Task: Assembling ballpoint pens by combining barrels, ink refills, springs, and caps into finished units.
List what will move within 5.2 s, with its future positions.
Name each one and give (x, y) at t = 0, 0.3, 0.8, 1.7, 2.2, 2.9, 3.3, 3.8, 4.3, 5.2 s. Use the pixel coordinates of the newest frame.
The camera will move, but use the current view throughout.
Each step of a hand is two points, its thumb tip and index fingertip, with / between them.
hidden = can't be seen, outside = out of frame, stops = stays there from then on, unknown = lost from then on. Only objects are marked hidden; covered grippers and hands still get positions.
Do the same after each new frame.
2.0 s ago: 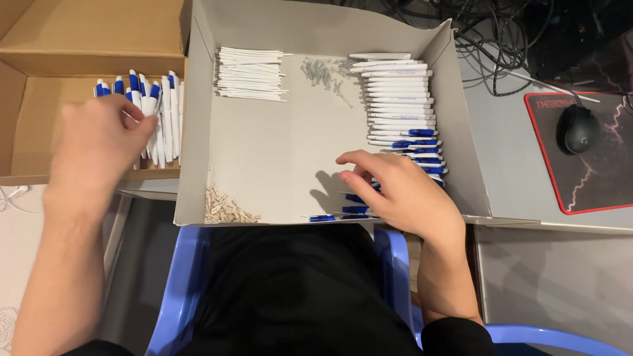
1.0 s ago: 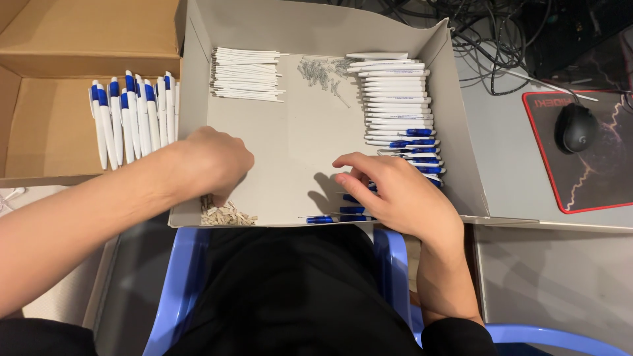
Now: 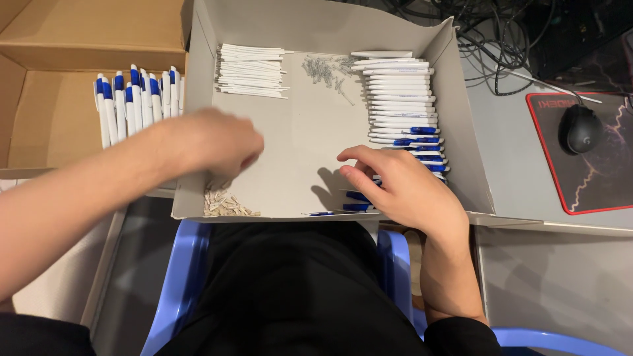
thin white ink refill: hidden hidden hidden (293, 92) (298, 91) (311, 84) (316, 125) (320, 133) stops
small metal spring: hidden hidden hidden hidden hidden hidden hidden (350, 117) (339, 127) (335, 129)
left hand: (227, 169)/(230, 173) (240, 83)/(246, 91) (253, 89)/(249, 91) (286, 96)/(288, 98) (290, 88)/(289, 96) (304, 100)/(298, 101) (310, 134)/(308, 135) (310, 141)/(310, 145) (311, 143)/(311, 147) (310, 142)/(306, 147)
right hand: (348, 167)/(338, 159) (347, 176)/(341, 171) (362, 161)/(355, 157) (353, 102)/(377, 99) (358, 92)/(368, 97) (388, 78)/(395, 91) (376, 107)/(371, 96) (364, 109)/(358, 115) (350, 121)/(345, 122) (348, 131)/(346, 126)

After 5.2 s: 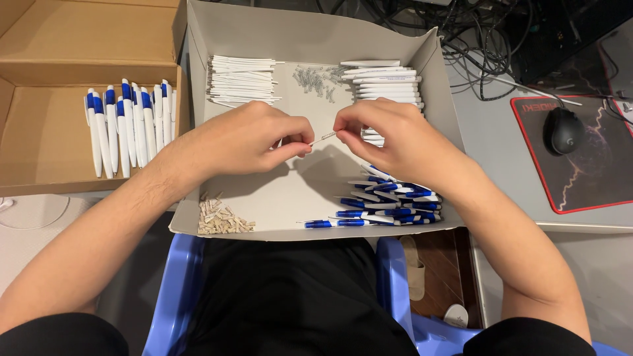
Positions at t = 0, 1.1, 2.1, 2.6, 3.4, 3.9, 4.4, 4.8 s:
thin white ink refill: (313, 143) (312, 123) (314, 127) (316, 131) (316, 130) (317, 106) (294, 103) hidden
small metal spring: (328, 135) (330, 114) (335, 117) (337, 120) (334, 124) hidden hidden hidden
white pen barrel: hidden hidden hidden (418, 55) (393, 88) (387, 85) (338, 121) (336, 116)
left hand: (304, 149)/(300, 154) (303, 133)/(300, 136) (304, 135)/(302, 138) (306, 139)/(305, 141) (305, 136)/(303, 139) (304, 110)/(303, 110) (296, 108)/(316, 83) (316, 130)/(321, 99)
right hand: (341, 137)/(338, 132) (397, 85)/(398, 91) (397, 102)/(404, 105) (411, 63)/(422, 44) (395, 88)/(409, 75) (392, 86)/(405, 77) (349, 129)/(341, 132) (346, 135)/(342, 132)

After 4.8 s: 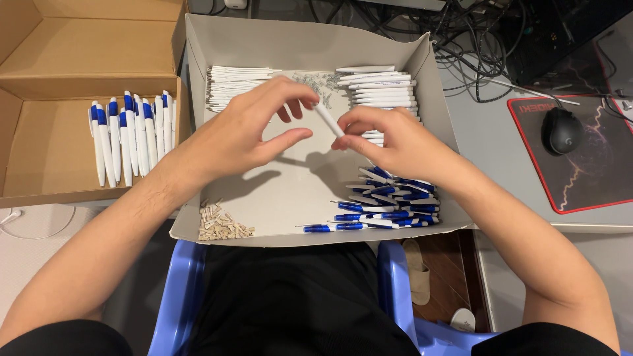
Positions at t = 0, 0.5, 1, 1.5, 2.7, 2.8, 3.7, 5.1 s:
white pen barrel: (330, 122) (322, 142) (313, 146) (311, 154) (320, 158) (320, 157) (324, 156) (324, 149)
blue pen cap with white clip: hidden hidden hidden (361, 155) (330, 179) stops
left hand: (310, 136)/(315, 105) (308, 138)/(309, 129) (299, 137)/(303, 130) (299, 143)/(302, 135) (257, 154)/(250, 148) (234, 175)/(226, 168) (211, 197)/(215, 188) (321, 171)/(322, 175)
right hand: (341, 139)/(338, 137) (339, 158)/(335, 146) (371, 176)/(375, 174) (358, 161)/(355, 150) (335, 185)/(323, 180) (334, 188)/(325, 182) (337, 186)/(334, 181) (330, 192)/(338, 178)

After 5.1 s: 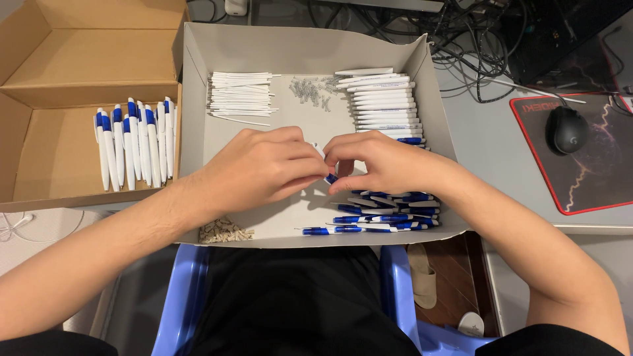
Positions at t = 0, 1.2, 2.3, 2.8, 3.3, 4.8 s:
white pen barrel: (320, 151) hidden (325, 141) (324, 150) (302, 134) (300, 166)
blue pen cap with white clip: (331, 178) (331, 178) (332, 168) (333, 175) (341, 149) (342, 165)
small beige click insert: (325, 175) (328, 176) hidden (333, 175) (340, 148) hidden
left hand: (317, 173)/(318, 177) (320, 174)/(319, 178) (321, 181)/(333, 164) (320, 163)/(319, 142) (301, 143)/(302, 132) (310, 172)/(317, 164)
right hand: (327, 194)/(335, 180) (328, 191)/(335, 178) (329, 177)/(336, 167) (332, 189)/(331, 177) (339, 161)/(344, 156) (344, 169)/(327, 160)

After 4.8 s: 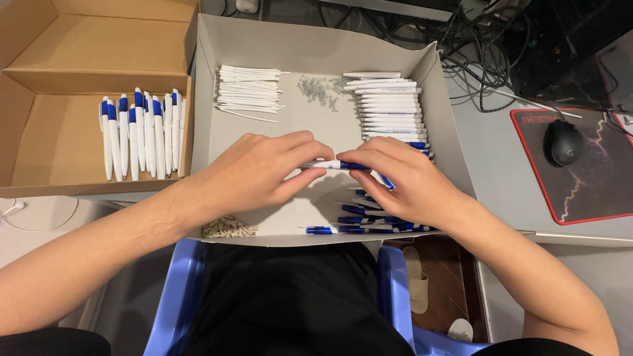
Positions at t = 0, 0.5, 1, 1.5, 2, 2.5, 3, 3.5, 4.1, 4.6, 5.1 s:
left hand: (322, 171)/(328, 163) (319, 175)/(324, 165) (325, 178)/(346, 162) (320, 170)/(339, 153) (323, 176)/(334, 156) (323, 172)/(335, 161) (318, 167)/(326, 157) (323, 177)/(321, 166) (321, 171)/(325, 160) (322, 178)/(320, 172) (323, 171)/(313, 175)
right hand: (355, 170)/(339, 160) (352, 177)/(349, 164) (356, 165)/(354, 172) (357, 169)/(349, 146) (359, 161)/(350, 159) (356, 162)/(357, 169) (356, 163)/(349, 150) (354, 162)/(355, 167) (355, 165)/(351, 157) (357, 166)/(365, 178) (353, 169)/(350, 167)

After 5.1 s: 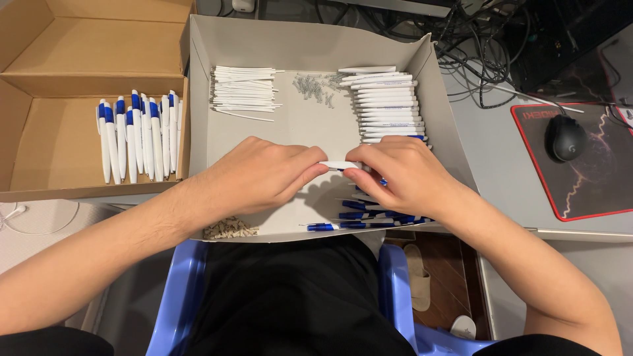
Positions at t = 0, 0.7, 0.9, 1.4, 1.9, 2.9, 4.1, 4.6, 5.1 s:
white pen barrel: (318, 165) (318, 162) (317, 163) (318, 166) (320, 163) (318, 164) (299, 150) (237, 99) (234, 105)
blue pen cap with white clip: (347, 166) (352, 162) (352, 163) (351, 167) (355, 162) (349, 165) (329, 102) (220, 12) (203, 30)
left hand: (320, 169)/(311, 174) (322, 170)/(320, 164) (323, 175)/(318, 164) (323, 172)/(344, 152) (320, 169)/(325, 159) (310, 166)/(307, 180) (310, 150)/(319, 143) (235, 81)/outside (229, 86)/(205, 11)
right hand: (351, 167)/(348, 165) (354, 167)/(349, 156) (352, 166)/(348, 158) (358, 158)/(368, 175) (355, 168)/(348, 153) (357, 166)/(346, 155) (351, 162)/(351, 136) (361, 194)/(365, 186) (358, 191)/(375, 187)

